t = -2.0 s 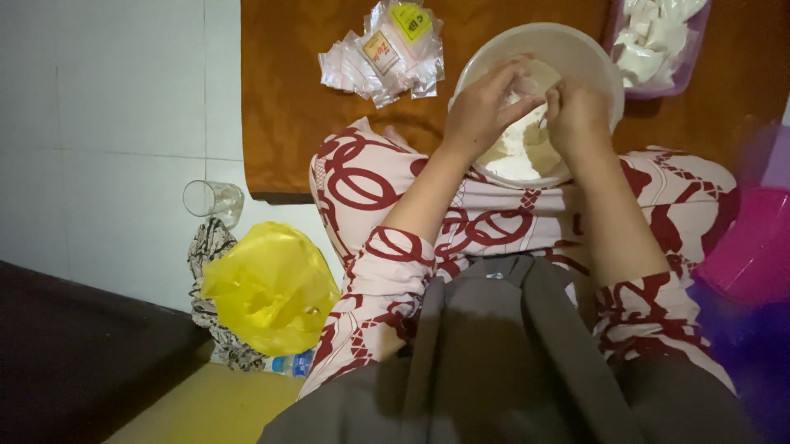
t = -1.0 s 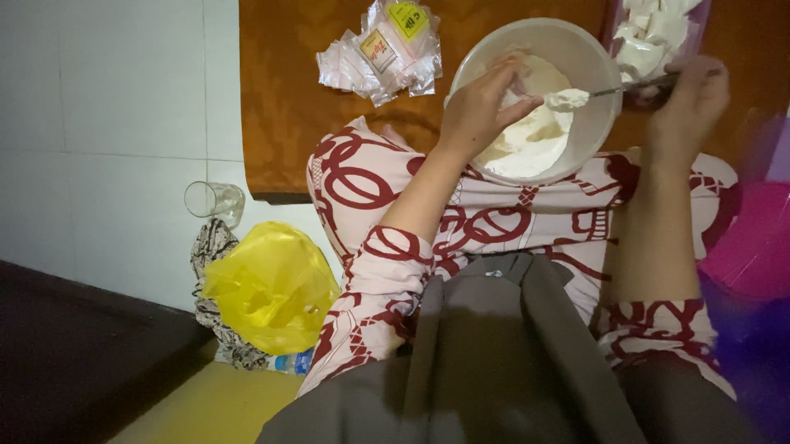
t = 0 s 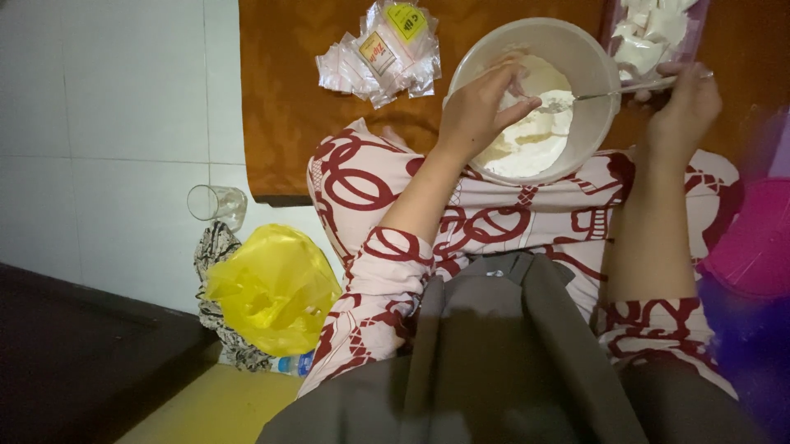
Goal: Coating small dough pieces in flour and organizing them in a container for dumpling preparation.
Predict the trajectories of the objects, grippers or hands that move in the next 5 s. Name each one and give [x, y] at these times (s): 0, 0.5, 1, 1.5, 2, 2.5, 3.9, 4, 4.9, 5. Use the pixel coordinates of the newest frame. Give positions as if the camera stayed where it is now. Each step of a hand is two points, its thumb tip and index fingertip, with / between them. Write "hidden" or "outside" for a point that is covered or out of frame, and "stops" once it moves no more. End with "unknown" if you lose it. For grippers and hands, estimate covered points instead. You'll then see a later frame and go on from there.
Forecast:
metal spoon: [610, 92] [614, 88] [633, 78] [633, 80] [642, 80] [610, 79] [568, 93] [566, 90] [572, 88] [596, 85]
small clear plastic bag: [516, 89] [515, 95] [518, 99] [518, 98] [519, 100] [520, 101] [501, 80] [502, 78] [504, 75] [507, 75]
left hand: [534, 103]/[520, 76] [531, 107]/[521, 78] [530, 110]/[520, 84] [532, 112]/[522, 84] [532, 112]/[522, 86] [532, 117]/[524, 88] [518, 86]/[512, 64] [515, 80]/[510, 64] [519, 82]/[508, 65] [523, 86]/[510, 70]
right hand: [695, 65]/[663, 69] [696, 67]/[675, 73] [701, 60]/[683, 56] [703, 60]/[683, 60] [723, 60]/[701, 55] [690, 47]/[667, 39] [604, 83]/[588, 85] [600, 79]/[584, 84] [621, 62]/[607, 66] [655, 58]/[639, 59]

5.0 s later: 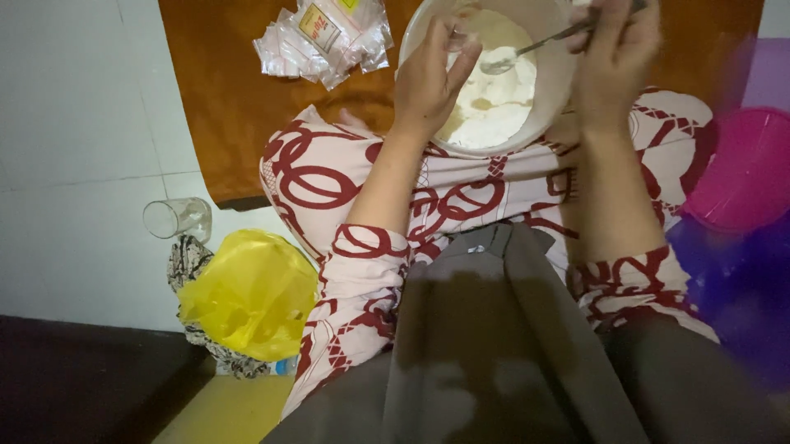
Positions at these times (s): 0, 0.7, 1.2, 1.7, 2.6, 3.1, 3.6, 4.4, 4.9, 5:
metal spoon: [555, 37] [589, 38] [586, 38] [589, 38] [590, 39] [589, 40] [588, 30] [539, 51] [524, 56] [522, 57]
small clear plastic bag: [459, 37] [476, 54] [479, 55] [477, 56] [478, 59] [478, 61] [479, 64] [467, 52] [453, 44] [449, 45]
left hand: [477, 49]/[461, 30] [491, 65]/[470, 48] [494, 69]/[470, 53] [494, 71]/[468, 53] [493, 70]/[470, 52] [493, 72]/[469, 55] [494, 76]/[472, 60] [485, 61]/[468, 23] [469, 53]/[454, 40] [468, 53]/[450, 40]
right hand: outside/[599, 2] [671, 13]/[649, 8] [669, 16]/[653, 7] [673, 13]/[654, 5] [670, 16]/[653, 8] [669, 13]/[654, 3] [684, 1]/outside [595, 76]/[575, 65] [568, 47]/[551, 47] [552, 43]/[540, 46]

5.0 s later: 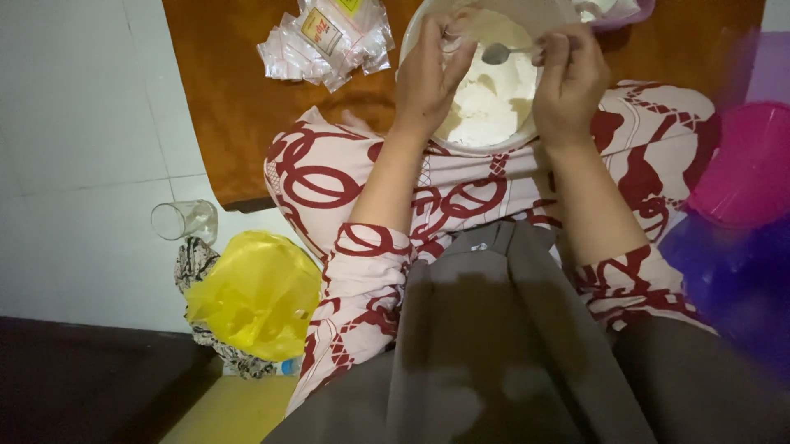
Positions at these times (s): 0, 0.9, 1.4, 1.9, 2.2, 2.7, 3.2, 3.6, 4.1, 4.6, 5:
metal spoon: [526, 51] [490, 59] [575, 36] [585, 33] [586, 31] [585, 32] [586, 29] [584, 29] [602, 29] stops
small clear plastic bag: [453, 39] [450, 43] [470, 48] [473, 53] stops
left hand: [472, 47]/[454, 34] [467, 43]/[454, 32] [488, 58]/[465, 38] [491, 65]/[469, 41] [491, 65]/[468, 46] [492, 66]/[467, 47] [491, 66]/[466, 47] [493, 66]/[468, 42] [490, 68]/[470, 24] [490, 69]/[466, 37] [491, 69]/[467, 41]
right hand: [557, 36]/[545, 39] [517, 18]/[509, 32] outside outside outside outside outside outside outside [679, 2]/[657, 3] outside

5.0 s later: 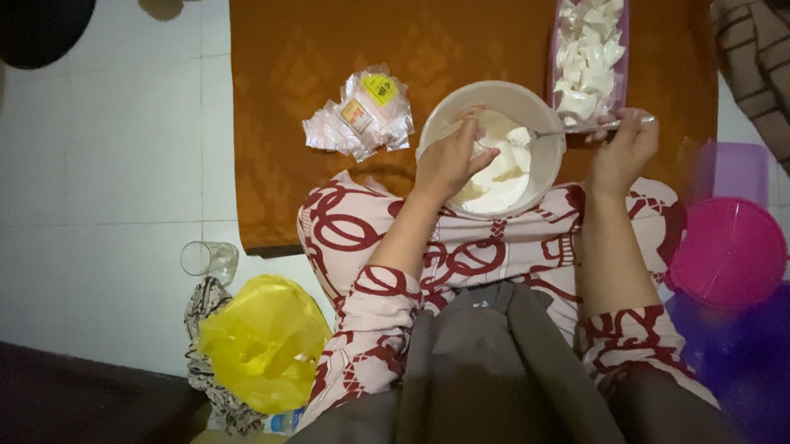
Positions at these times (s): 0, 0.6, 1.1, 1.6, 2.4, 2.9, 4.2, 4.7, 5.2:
metal spoon: [578, 128] [558, 118] [530, 137] [564, 120] [506, 160] [506, 160] [506, 160] hidden hidden
small clear plastic bag: [479, 142] [488, 145] [487, 147] [470, 132] [478, 131] [486, 128] stops
left hand: [493, 152]/[474, 130] [500, 155]/[481, 132] [501, 156]/[481, 134] [486, 138]/[470, 124] [494, 141]/[472, 121] [494, 147]/[476, 108] [478, 129]/[477, 132] [487, 138]/[484, 130] [487, 144]/[481, 123]
right hand: [635, 111]/[619, 111] [636, 89]/[622, 85] [568, 123]/[559, 122] [597, 130]/[582, 121] [504, 135]/[512, 112] [510, 128]/[513, 126] [504, 136]/[513, 115] [503, 133]/[512, 118] [495, 139]/[498, 119]

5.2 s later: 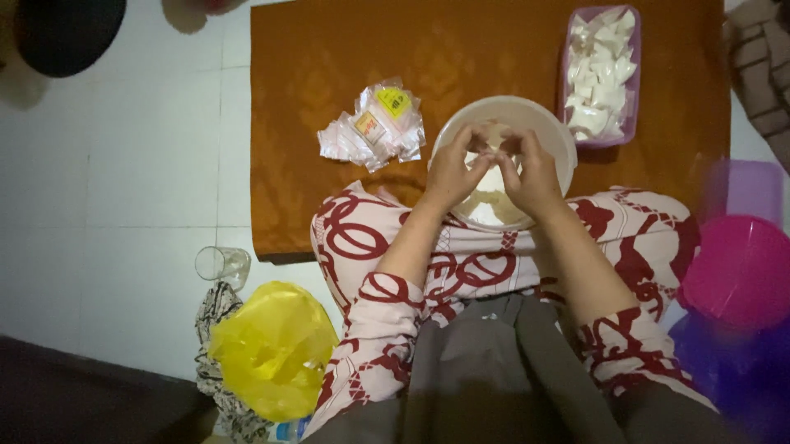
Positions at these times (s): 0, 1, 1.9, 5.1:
left hand: [493, 159]/[487, 139] [480, 144]/[464, 131] [492, 155]/[481, 135] [376, 105]/[368, 100]

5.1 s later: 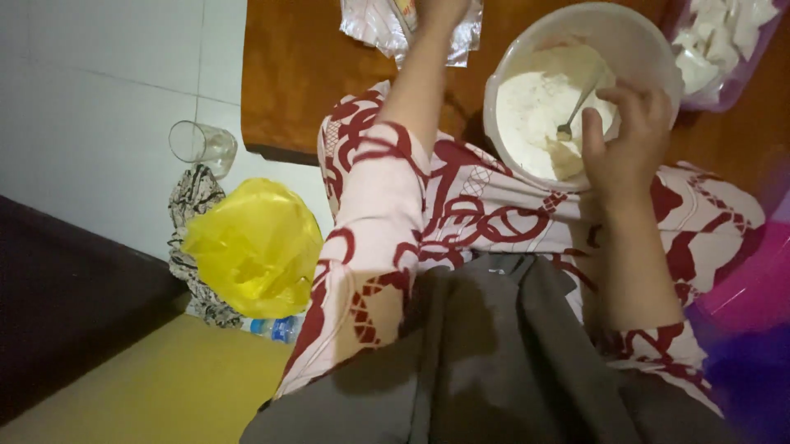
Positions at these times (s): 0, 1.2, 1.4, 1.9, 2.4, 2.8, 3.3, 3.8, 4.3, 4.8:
small clear plastic bag: hidden hidden [358, 4] [545, 7] [604, 102] [591, 99] [589, 111] [584, 112] [582, 112] [586, 121]
left hand: outside [379, 6]/[379, 9] [374, 9]/[368, 9] [504, 30]/outside [580, 109]/[581, 98] [583, 112]/[582, 106] [584, 115]/[587, 108] [579, 114]/[579, 104] [572, 113]/[579, 101] [582, 117]/[577, 122]
right hand: [591, 113]/[602, 95] [593, 107]/[583, 102] [594, 104]/[583, 100] [611, 116]/[621, 103] [630, 114]/[639, 105] [582, 119]/[599, 106] [597, 115]/[596, 101] [594, 115]/[597, 103] [587, 121]/[602, 102] [589, 119]/[601, 124]

